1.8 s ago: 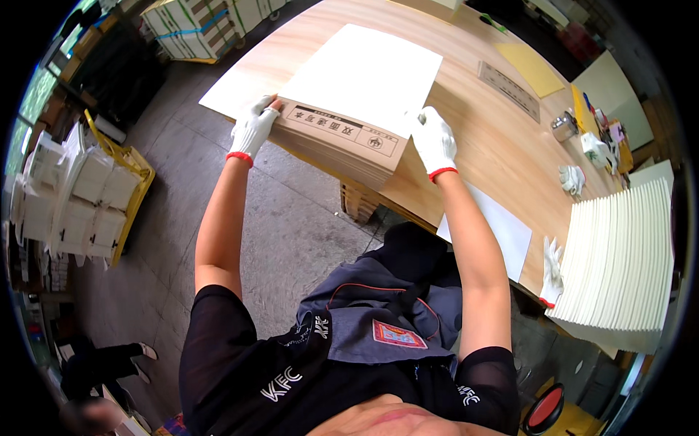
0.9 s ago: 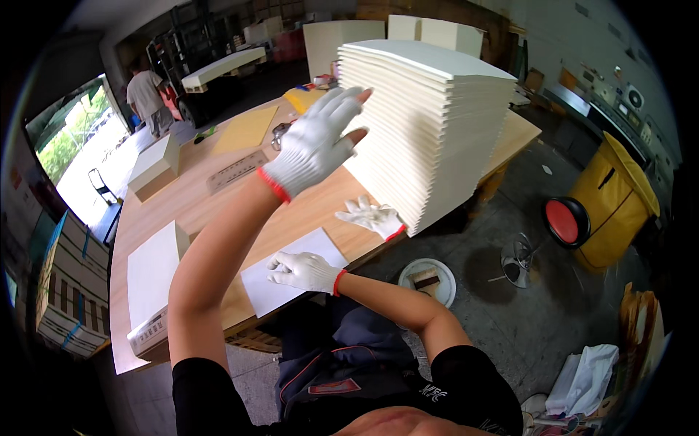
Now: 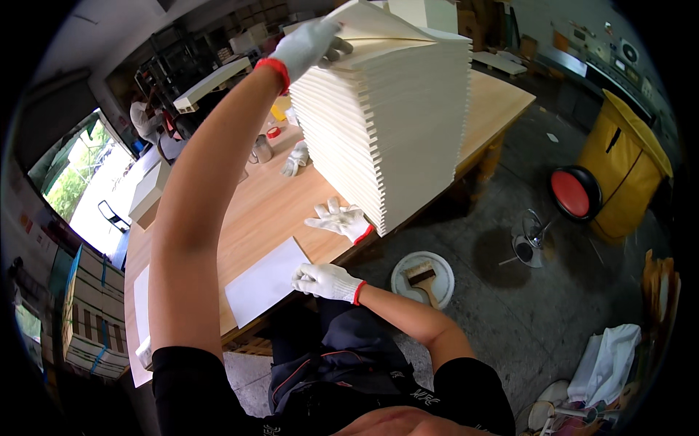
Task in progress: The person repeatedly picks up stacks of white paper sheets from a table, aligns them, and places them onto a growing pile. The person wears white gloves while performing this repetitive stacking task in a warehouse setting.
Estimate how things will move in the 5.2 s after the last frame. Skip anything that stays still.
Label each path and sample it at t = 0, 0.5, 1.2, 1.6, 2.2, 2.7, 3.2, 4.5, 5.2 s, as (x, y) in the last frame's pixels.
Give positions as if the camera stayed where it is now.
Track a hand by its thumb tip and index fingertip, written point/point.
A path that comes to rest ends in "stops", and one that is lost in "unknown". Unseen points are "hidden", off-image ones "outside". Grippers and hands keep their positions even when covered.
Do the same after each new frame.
white paper pad: (382, 24) (376, 21) (226, 163) (243, 245) stops
left hand: (336, 34)/(343, 41) (333, 29)/(339, 33) (190, 209)/(195, 199) (227, 286)/(225, 272) (256, 316)/(233, 303) (254, 317)/(232, 305) (254, 316)/(232, 304) (260, 319)/(247, 294) (249, 290)/(242, 289)
right hand: (296, 285)/(300, 283) (304, 295)/(306, 296) (319, 201)/(310, 212) (293, 234)/(302, 238) (308, 266)/(310, 237) (308, 267)/(310, 236) (307, 266)/(310, 236) (304, 262)/(308, 231) (282, 255)/(294, 250)

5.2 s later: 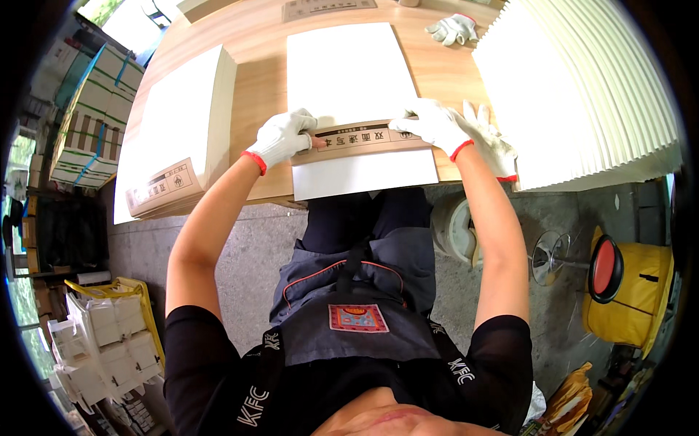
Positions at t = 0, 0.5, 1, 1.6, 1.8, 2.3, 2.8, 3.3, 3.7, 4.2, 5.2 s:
white paper pad: (349, 85) (356, 77) (346, 77) (349, 78) (350, 77) (352, 83) (341, 74) (230, 97) (158, 142) (169, 122) (169, 122)
loose white glove with red cuff: (491, 144) (491, 144) (364, 152) (354, 152) (469, 134) (484, 127) stops
brown printed header strip with white back: (360, 138) (364, 141) (345, 141) (349, 141) (359, 138) (357, 140) (356, 123) (226, 179) (157, 193) stops
left hand: (321, 146)/(310, 138) (336, 149)/(387, 127) (334, 133)/(382, 136) (321, 136)/(376, 137) (333, 138)/(385, 132) (293, 164)/(308, 164) (302, 131)/(308, 130) (187, 180)/(182, 157) (136, 188)/(136, 184) (144, 168)/(122, 149) unknown
right hand: (393, 127)/(408, 128) (421, 121)/(421, 105) (356, 156)/(355, 141) (345, 159)/(358, 149) (458, 137)/(456, 119) (419, 144)/(416, 130) (422, 73)/(424, 84) (355, 74)/(347, 62) (211, 110)/(228, 106) (217, 118)/(231, 114) (435, 204)/(427, 200)

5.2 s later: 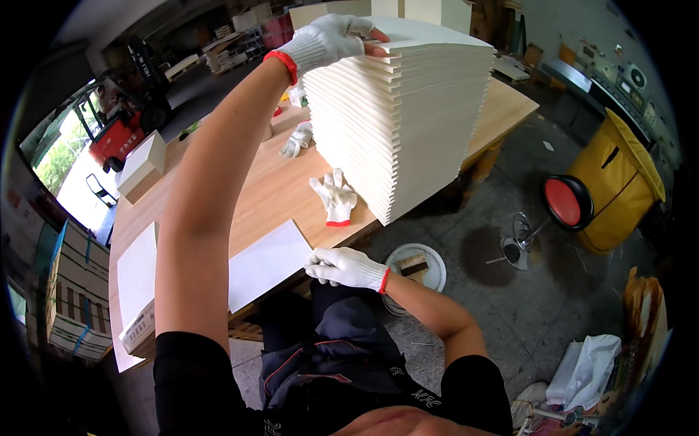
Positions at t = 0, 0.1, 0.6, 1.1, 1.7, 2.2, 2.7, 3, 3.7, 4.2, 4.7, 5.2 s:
white paper pad: (421, 33) (423, 32) (418, 32) (417, 30) (419, 28) (394, 22) (254, 198) (239, 229) stops
left hand: (383, 57)/(382, 42) (378, 48)/(378, 37) (376, 34)/(365, 27) (378, 42)/(365, 28) (356, 17)/(367, 31) (339, 32)/(356, 36) (201, 233)/(204, 224) (214, 274)/(213, 261) (245, 304)/(222, 287) (245, 303)/(226, 291) (245, 303)/(223, 287) (255, 306)/(240, 277)
right hand: (315, 271)/(314, 272) (320, 270)/(319, 271) (341, 258)/(334, 257) (434, 65)/(419, 44) (412, 66)/(398, 46) (507, 68)/(503, 46) (321, 162)/(312, 178) (290, 220)/(298, 226) (306, 253)/(308, 226) (306, 252)/(308, 224) (305, 253)/(309, 226) (306, 250)/(308, 219)

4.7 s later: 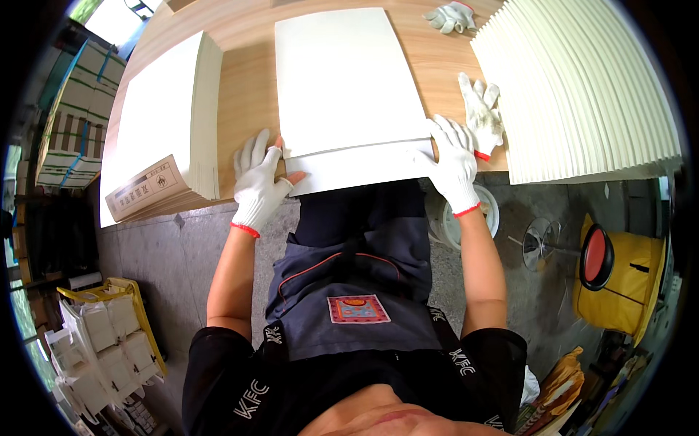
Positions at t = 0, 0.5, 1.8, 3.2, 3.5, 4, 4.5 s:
white paper pad: (344, 81) (345, 78) (353, 60) (346, 63) (350, 71) (343, 70) (324, 69)
loose white glove with red cuff: (482, 117) (482, 117) (482, 117) (409, 124) (491, 117) (487, 132) (487, 132)
brown printed header strip with white back: (360, 167) (365, 164) (355, 130) (348, 131) (359, 125) (349, 126) (342, 113)
left hand: (300, 176)/(277, 144) (319, 189)/(316, 145) (313, 136)/(374, 126) (315, 127)/(370, 125) (353, 164)/(382, 140) (286, 144)/(295, 143) (268, 122)/(265, 110)
right hand: (411, 152)/(432, 123) (414, 149)/(438, 116) (395, 114)/(404, 106) (402, 132)/(399, 111) (459, 116)/(444, 93) (414, 130)/(412, 118) (399, 68)/(392, 69)

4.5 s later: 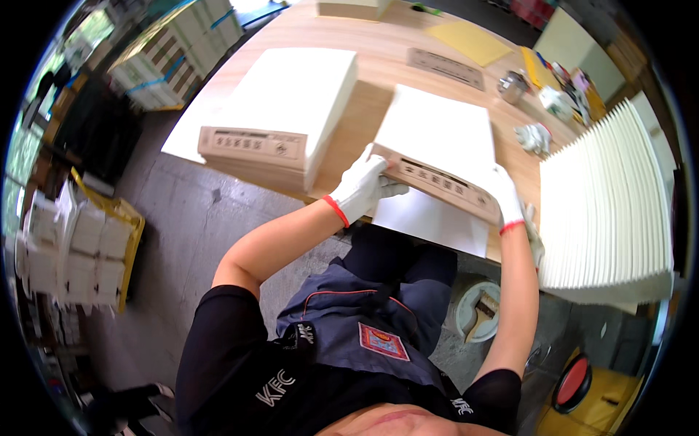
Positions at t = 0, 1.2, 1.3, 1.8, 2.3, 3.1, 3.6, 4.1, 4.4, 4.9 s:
white paper pad: (437, 142) (293, 93) stops
white paper pad: hidden (665, 201) (665, 201) (673, 230) (673, 229) (672, 213) (530, 146) (446, 161) stops
brown printed header strip with white back: (437, 182) (251, 141) stops
left hand: (387, 159)/(381, 148) (282, 99)/(282, 60) (367, 104)/(388, 61) (645, 231)/(660, 224) (655, 206)/(660, 205) (670, 198)/(667, 202) (462, 121)/(464, 110) (386, 178)/(379, 155) (381, 211)/(376, 174) (380, 211)/(375, 175)
right hand: (486, 167)/(480, 165) (345, 140)/(355, 132) (371, 163)/(381, 152) (465, 251)/(462, 242) (586, 295)/(592, 276) unknown

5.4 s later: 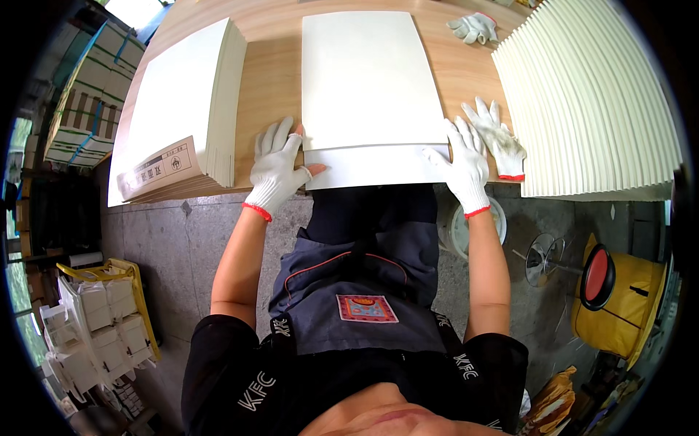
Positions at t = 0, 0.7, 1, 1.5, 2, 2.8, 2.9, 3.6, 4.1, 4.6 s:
white paper pad: (369, 78) (372, 78) (374, 79) (369, 70) (374, 65) (368, 63) (367, 63) (371, 73) (369, 61) (244, 66)
loose white glove with red cuff: (498, 140) (498, 140) (498, 140) (498, 140) (501, 137) (320, 148) (370, 145) (511, 153) stops
brown printed header strip with white back: (377, 166) (384, 163) (385, 149) (372, 128) (375, 129) (387, 129) (366, 130) (375, 126) (382, 108) (263, 134)
left hand: (320, 168)/(297, 132) (333, 183)/(334, 137) (331, 165)/(337, 147) (330, 136)/(327, 114) (332, 126)/(396, 130) (341, 120)/(389, 126) (338, 124)/(390, 128) (305, 147)/(318, 146) (313, 106)/(320, 107) (171, 156)/(164, 133)
right hand: (427, 151)/(451, 123) (426, 151)/(450, 121) (434, 132)/(437, 119) (412, 116)/(425, 116) (473, 119)/(467, 101) (326, 143)/(325, 134) (363, 144)/(370, 128) (441, 143)/(442, 128) (441, 72)/(435, 82) (353, 56)/(346, 47)

